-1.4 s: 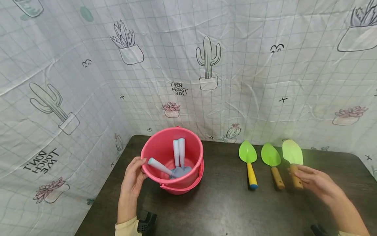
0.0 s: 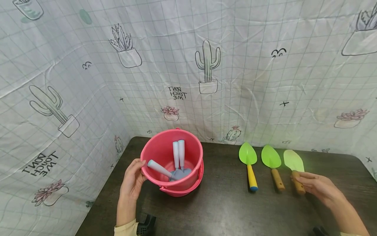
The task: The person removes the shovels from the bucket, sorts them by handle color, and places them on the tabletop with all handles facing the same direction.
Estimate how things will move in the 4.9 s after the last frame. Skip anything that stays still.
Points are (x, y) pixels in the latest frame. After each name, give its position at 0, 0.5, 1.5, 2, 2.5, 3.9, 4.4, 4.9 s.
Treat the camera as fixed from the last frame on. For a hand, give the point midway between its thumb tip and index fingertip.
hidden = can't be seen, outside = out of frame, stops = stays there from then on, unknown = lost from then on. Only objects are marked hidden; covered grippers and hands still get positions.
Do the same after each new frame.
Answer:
right hand: (298, 176) (302, 174) (306, 174) (309, 174) (311, 172) (278, 137) (253, 135) (233, 132)

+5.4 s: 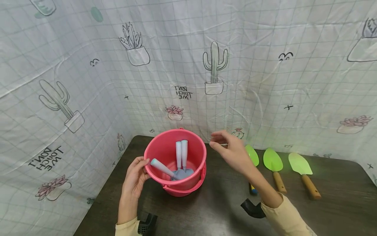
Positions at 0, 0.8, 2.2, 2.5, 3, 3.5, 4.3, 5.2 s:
light blue shovel: (171, 174) (171, 174) (160, 167) (160, 170) (160, 173) (171, 167) (186, 171) (182, 168)
right hand: (217, 139) (186, 154) (164, 168) (165, 173) (166, 178) (171, 166) (191, 167) (194, 164)

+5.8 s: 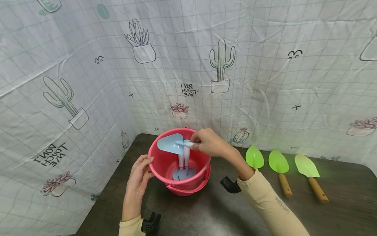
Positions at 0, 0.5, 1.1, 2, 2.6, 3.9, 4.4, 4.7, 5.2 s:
light blue shovel: (180, 144) (193, 130) (208, 129) (222, 144) (232, 161) (251, 184) (259, 196) (263, 202) (271, 209)
right hand: (197, 146) (203, 132) (216, 129) (229, 144) (237, 160) (253, 182) (260, 193) (265, 199) (272, 208)

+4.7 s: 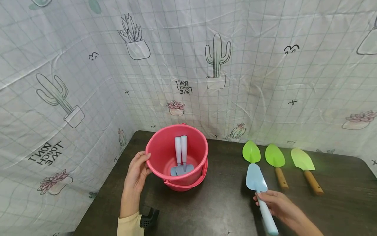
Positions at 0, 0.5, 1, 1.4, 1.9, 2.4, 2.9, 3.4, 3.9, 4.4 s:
light blue shovel: (259, 197) (267, 204) (273, 207) (277, 210) (276, 212) (276, 213) (274, 216) (272, 218) stops
right hand: (261, 194) (268, 203) (274, 207) (278, 210) (278, 212) (282, 216) (281, 220) (278, 221) stops

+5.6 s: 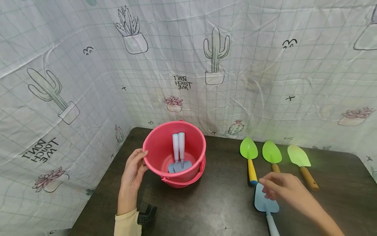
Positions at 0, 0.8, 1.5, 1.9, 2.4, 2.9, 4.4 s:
right hand: (265, 181) (238, 166) (213, 154) (202, 144) (191, 142) (187, 139) (184, 136)

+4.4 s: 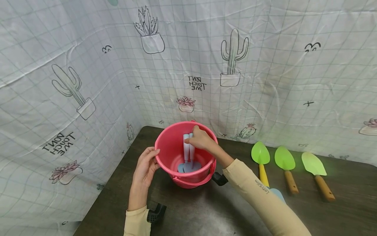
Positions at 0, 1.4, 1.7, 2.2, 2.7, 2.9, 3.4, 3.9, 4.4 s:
light blue shovel: (192, 156) (196, 160) (201, 164) (201, 166) (198, 166) (196, 167) (192, 166) (191, 163) (196, 155)
right hand: (195, 137) (200, 152) (206, 158) (209, 165) (203, 169) (201, 167) (199, 166) (201, 161) (207, 153)

